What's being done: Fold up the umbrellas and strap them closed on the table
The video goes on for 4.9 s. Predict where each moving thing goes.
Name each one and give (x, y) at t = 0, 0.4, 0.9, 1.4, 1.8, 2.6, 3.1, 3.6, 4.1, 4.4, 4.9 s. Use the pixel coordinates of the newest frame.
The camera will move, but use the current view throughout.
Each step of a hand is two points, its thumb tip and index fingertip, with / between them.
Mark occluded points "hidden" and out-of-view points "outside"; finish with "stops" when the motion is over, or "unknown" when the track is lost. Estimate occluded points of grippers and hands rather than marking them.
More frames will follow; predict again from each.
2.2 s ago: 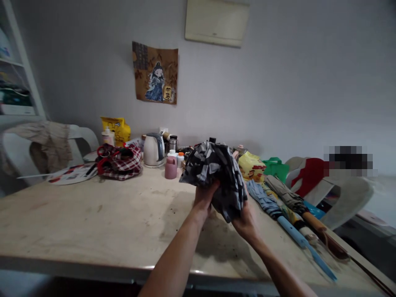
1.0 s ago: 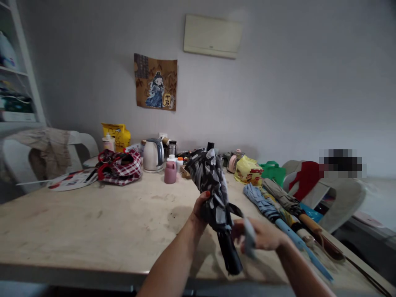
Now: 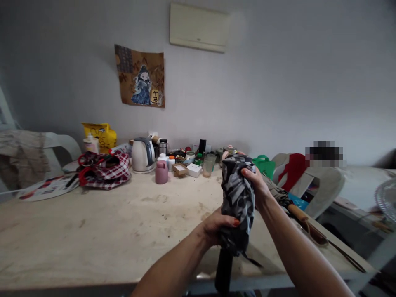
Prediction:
black and grey patterned folding umbrella: (236, 213) (232, 208) (228, 206) (236, 204) (230, 202) (230, 204) (237, 196) (243, 193) (239, 195) (233, 199) (237, 194)
left hand: (237, 223)/(242, 219) (238, 219)/(232, 198) (232, 218)/(225, 197) (240, 225)/(242, 212) (234, 218)/(230, 201) (236, 216)/(232, 204) (233, 205)/(231, 191) (223, 193)/(218, 184) (232, 204)/(222, 179) (240, 221)/(237, 209) (243, 227)/(241, 213)
right hand: (242, 169)/(238, 154) (234, 166)/(250, 151) (231, 168)/(245, 157) (246, 163)/(249, 153) (228, 168)/(238, 161) (225, 171)/(235, 166) (240, 164)/(245, 162) (247, 162)/(254, 160) (239, 164)/(246, 160) (227, 174)/(234, 164) (233, 190)/(235, 183)

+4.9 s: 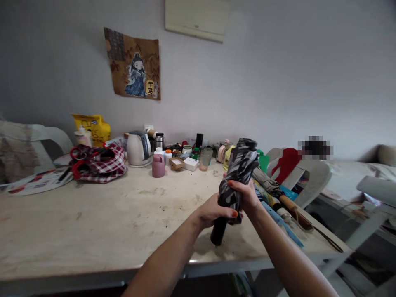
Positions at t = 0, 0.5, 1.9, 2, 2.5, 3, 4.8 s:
black and grey patterned folding umbrella: (233, 186) (227, 184) (206, 194) (207, 194) (212, 194) (216, 196) (221, 194)
left hand: (238, 217)/(236, 204) (234, 210)/(231, 193) (198, 184)/(206, 175) (199, 185)/(205, 174) (209, 190)/(214, 173) (214, 194)/(216, 174) (218, 187)/(214, 173)
right hand: (229, 182)/(231, 176) (217, 179)/(228, 170) (230, 219)/(227, 228) (234, 216)/(233, 220) (233, 207)/(233, 207) (234, 205)/(235, 207) (240, 207)/(231, 205)

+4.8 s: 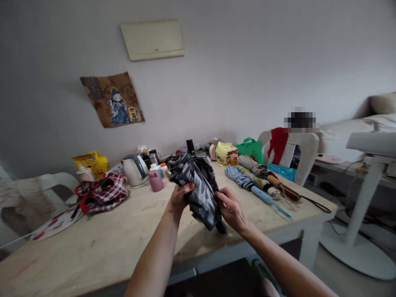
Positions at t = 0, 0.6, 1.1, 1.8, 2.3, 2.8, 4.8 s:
black and grey patterned folding umbrella: (199, 191) (200, 192) (200, 193) (198, 191) (200, 199) (198, 198) (213, 185)
left hand: (192, 186)/(191, 175) (191, 190)/(190, 182) (192, 191)/(192, 176) (193, 182)/(190, 175) (186, 188)/(194, 181) (196, 196)/(203, 200) (207, 190)/(208, 189)
right hand: (219, 197)/(212, 197) (215, 192)/(210, 196) (215, 193)/(211, 183) (219, 210)/(208, 197) (219, 241)/(217, 236) (217, 257)/(213, 249) (189, 185)/(186, 184)

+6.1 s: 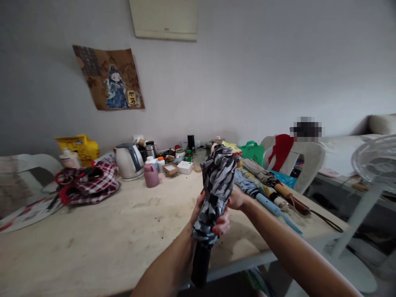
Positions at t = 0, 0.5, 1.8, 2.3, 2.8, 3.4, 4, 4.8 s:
black and grey patterned folding umbrella: (213, 206) (210, 205) (211, 202) (215, 207) (213, 205) (210, 202) (217, 203) (220, 188)
left hand: (205, 191)/(230, 203) (204, 188)/(228, 200) (205, 185)/(222, 200) (208, 190)/(231, 207) (204, 190)/(228, 205) (206, 185)/(220, 198) (214, 194)/(222, 206) (218, 202)/(220, 192)
right hand: (214, 205)/(213, 202) (212, 202)/(208, 206) (230, 191)/(212, 186) (229, 205)/(217, 198) unknown

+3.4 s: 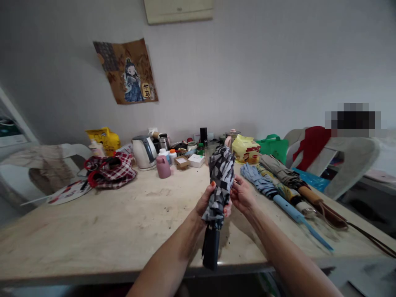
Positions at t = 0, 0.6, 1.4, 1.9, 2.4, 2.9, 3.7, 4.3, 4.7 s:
black and grey patterned folding umbrella: (218, 200) (225, 202) (230, 186) (226, 184) (219, 188) (224, 191) (216, 191) (213, 191) (206, 191)
left hand: (214, 182)/(230, 197) (223, 192)/(231, 206) (226, 203)/(230, 191) (228, 202)/(226, 189) (224, 211)/(229, 194) (229, 219)/(234, 199) (219, 212)/(227, 206) (212, 204)/(222, 203) (201, 200)/(218, 194)
right hand: (228, 180)/(232, 181) (232, 184)/(227, 183) (227, 177)/(230, 174) (215, 182)/(224, 181) (210, 183)/(220, 182) (219, 182)/(225, 177) (221, 186)/(223, 186) (227, 181)/(225, 180) (227, 180)/(230, 184)

